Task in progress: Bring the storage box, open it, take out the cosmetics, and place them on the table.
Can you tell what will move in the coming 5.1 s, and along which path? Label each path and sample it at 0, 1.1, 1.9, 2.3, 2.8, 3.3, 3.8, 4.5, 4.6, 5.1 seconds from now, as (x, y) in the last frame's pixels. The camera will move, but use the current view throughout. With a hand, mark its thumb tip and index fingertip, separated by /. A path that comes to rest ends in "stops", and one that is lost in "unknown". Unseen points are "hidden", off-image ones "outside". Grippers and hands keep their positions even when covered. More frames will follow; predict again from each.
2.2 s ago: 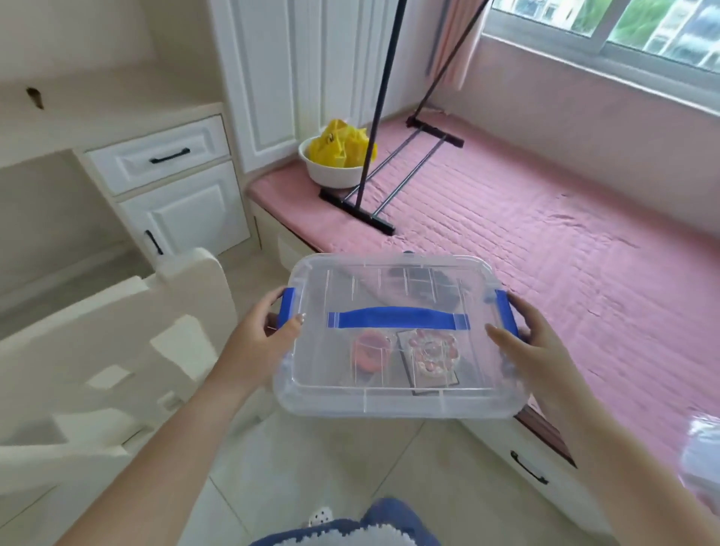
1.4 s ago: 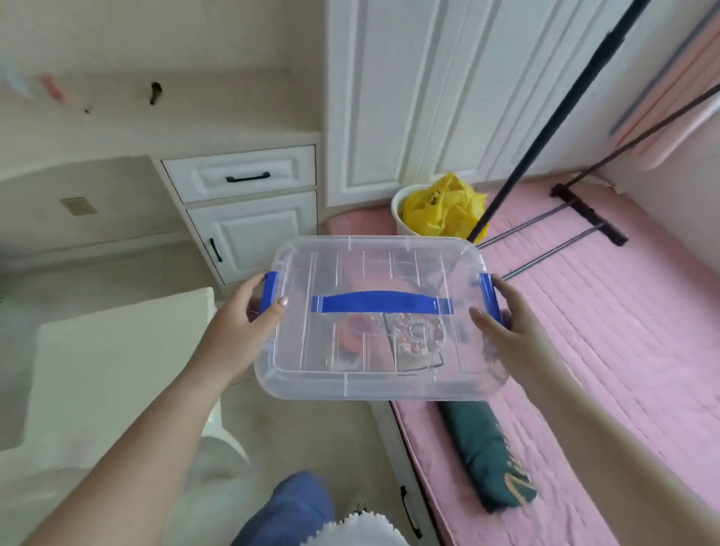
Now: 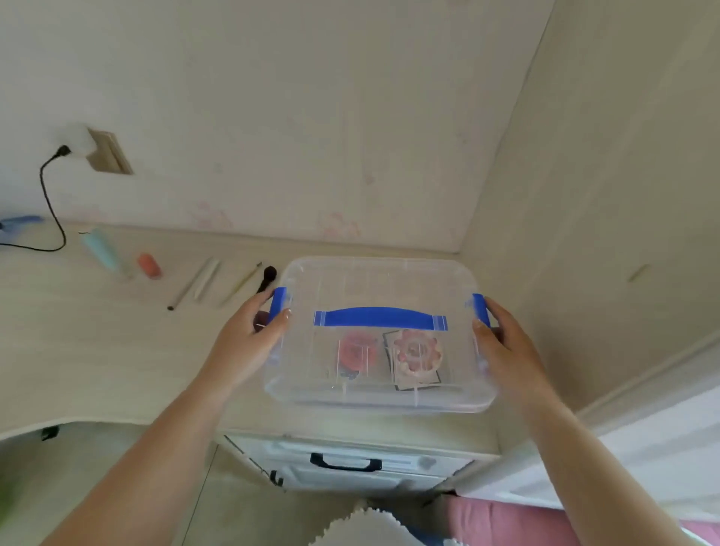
clear storage box with blue latches: (380, 341) (381, 294) (379, 301) stops
clear lid with blue handle: (380, 325) (379, 275) (381, 276) (378, 272) (383, 233) (385, 204) (380, 235) (380, 249) stops
round pink compact: (357, 352) (360, 301) stops
round white and pink cake-shaped compact: (416, 352) (407, 305) stops
ornate silver and blue palette: (347, 371) (351, 315) stops
cream palette with black border: (413, 366) (404, 320) stops
left hand: (286, 311)/(284, 286) (305, 253)/(302, 260) (292, 267)/(304, 275) (323, 305)/(307, 257) (322, 233)/(308, 211) (322, 165)/(318, 202) (342, 214)/(319, 201) (336, 223)/(317, 216) (336, 224)/(316, 216) (336, 215)/(322, 192)
right hand: (475, 319)/(473, 295) (457, 273)/(453, 274) (455, 275)/(466, 262) (414, 331)/(439, 278) (429, 265)/(458, 224) (444, 188)/(465, 184) (420, 210)/(448, 205) (418, 218)/(446, 216) (418, 219)/(445, 216) (419, 217)/(442, 208)

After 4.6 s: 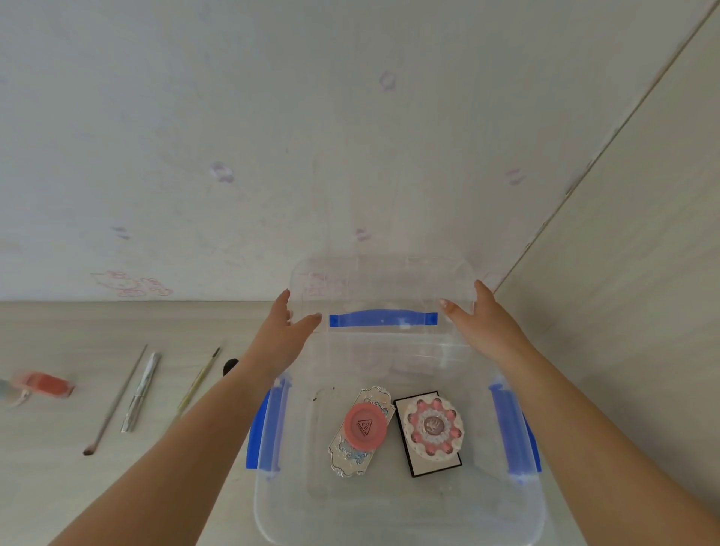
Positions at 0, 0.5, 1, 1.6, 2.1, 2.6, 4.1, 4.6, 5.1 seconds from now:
round pink compact: (364, 427) (364, 427) (364, 427) (371, 422) (368, 416) (360, 402) outside outside outside
round white and pink cake-shaped compact: (434, 427) (434, 427) (434, 427) (431, 428) (429, 424) (420, 417) (43, 489) (27, 478) (26, 476)
left hand: (319, 311)/(288, 289) (318, 309)/(292, 267) (384, 383)/(383, 352) (378, 444)/(369, 393) (367, 427)/(358, 391) (361, 406)/(355, 375) outside outside outside
right hand: (442, 296)/(477, 276) (445, 296)/(474, 269) (431, 374)/(415, 360) (431, 456)/(413, 403) (418, 449)/(417, 392) (425, 410)/(419, 394) (33, 496)/(66, 474) outside/(44, 450) outside/(47, 439)

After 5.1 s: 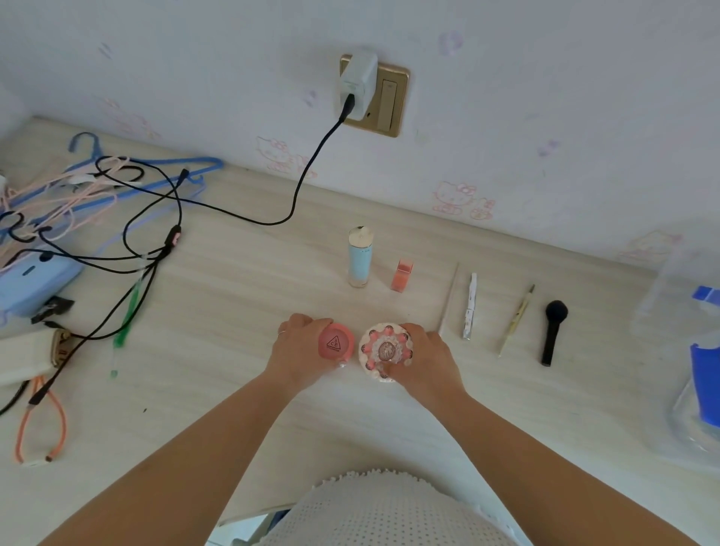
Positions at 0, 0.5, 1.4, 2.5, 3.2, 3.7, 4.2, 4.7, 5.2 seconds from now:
ornate silver and blue palette: (719, 422) (719, 422) (719, 422) (719, 431) outside outside outside (486, 418) (465, 414)
cream palette with black border: outside outside outside outside outside outside outside (577, 407) (522, 425)
left hand: (345, 360)/(331, 318) (354, 327)/(345, 303) outside outside outside/(714, 383) outside outside (493, 402)/(472, 383) (469, 402)/(449, 378)
right hand: (382, 365)/(399, 325) (408, 322)/(419, 302) outside outside outside outside outside (605, 394)/(602, 389) (538, 422)/(538, 411)

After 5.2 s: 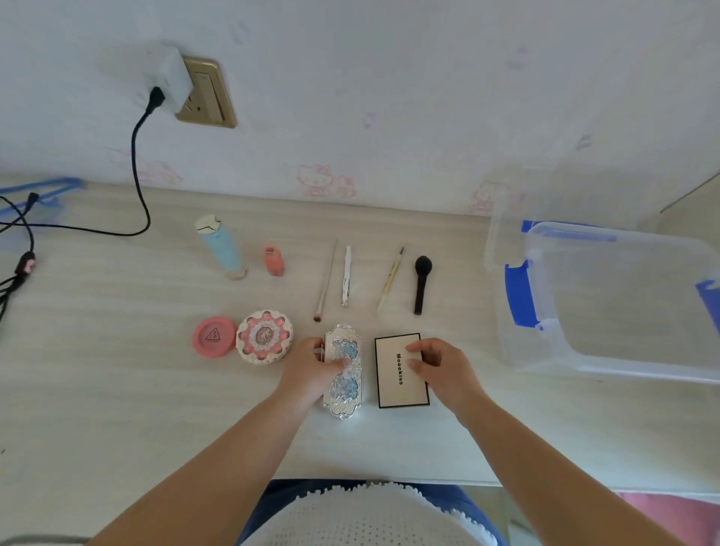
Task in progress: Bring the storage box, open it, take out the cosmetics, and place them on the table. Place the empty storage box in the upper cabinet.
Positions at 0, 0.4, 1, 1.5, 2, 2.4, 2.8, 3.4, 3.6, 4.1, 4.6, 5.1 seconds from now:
clear lid with blue handle: (568, 231) (568, 231) (568, 231) (568, 231) (568, 231) (568, 231) (574, 229) (586, 213) (630, 192) (692, 246) (675, 305) (675, 308)
ornate silver and blue palette: (343, 371) (344, 351) (347, 351) (362, 355) stops
cream palette with black border: (402, 370) (403, 354) (402, 353) (414, 357) stops
left hand: (349, 360)/(332, 344) (357, 350)/(335, 326) (358, 355)/(332, 329) (366, 307)/(362, 289) (480, 240)/(491, 229) (548, 206)/(544, 197) (546, 206)/(490, 187) (545, 195)/(507, 178) (573, 184)/(552, 162) (619, 267)/(597, 222) (637, 383)/(605, 316) (629, 395)/(602, 335)
right hand: (409, 363)/(406, 352) (400, 359)/(406, 333) (399, 356)/(412, 328) (412, 327)/(427, 305) (563, 246)/(580, 222) (705, 203)/(714, 176) (650, 221)/(682, 195) (676, 204)/(697, 182) outside outside outside (713, 383)/outside

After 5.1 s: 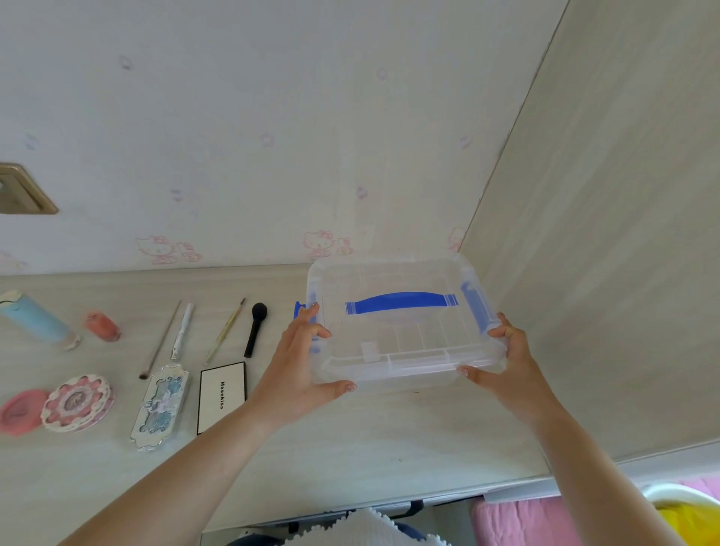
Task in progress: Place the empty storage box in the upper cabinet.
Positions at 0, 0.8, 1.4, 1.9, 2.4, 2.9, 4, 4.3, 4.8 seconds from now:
clear storage box with blue latches: (399, 332) (399, 332) (399, 332) (399, 328) (392, 319) (338, 232) hidden hidden hidden
clear lid with blue handle: (402, 311) (402, 308) (402, 308) (403, 305) (395, 286) (341, 127) hidden hidden hidden
left hand: (355, 390)/(336, 342) (326, 322)/(325, 312) (325, 314)/(303, 290) (327, 311)/(309, 285) (322, 302)/(314, 280) (254, 192)/(200, 76) unknown
right hand: (458, 371)/(485, 334) (475, 310)/(496, 298) (479, 307)/(490, 291) (478, 307)/(489, 291) (476, 298)/(471, 306) (450, 224)/(541, 127) unknown

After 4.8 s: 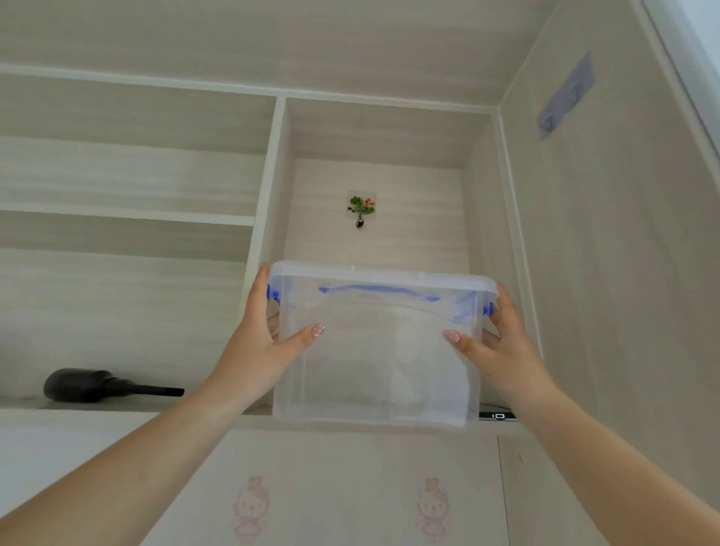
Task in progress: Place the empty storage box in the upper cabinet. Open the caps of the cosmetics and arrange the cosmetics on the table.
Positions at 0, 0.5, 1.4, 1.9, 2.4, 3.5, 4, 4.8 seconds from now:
clear storage box with blue latches: (378, 351) (357, 356) (341, 358) (344, 356) (344, 356) hidden hidden hidden
clear lid with blue handle: (380, 281) (358, 299) (341, 307) (347, 312) (347, 312) hidden hidden hidden
left hand: (323, 321)/(267, 254) (310, 335)/(270, 287) (293, 343)/(288, 335) (266, 422)/(268, 402) outside outside outside outside
right hand: (444, 335)/(478, 278) (409, 336)/(449, 295) (386, 341)/(420, 315) (378, 404)/(390, 367) outside outside outside outside

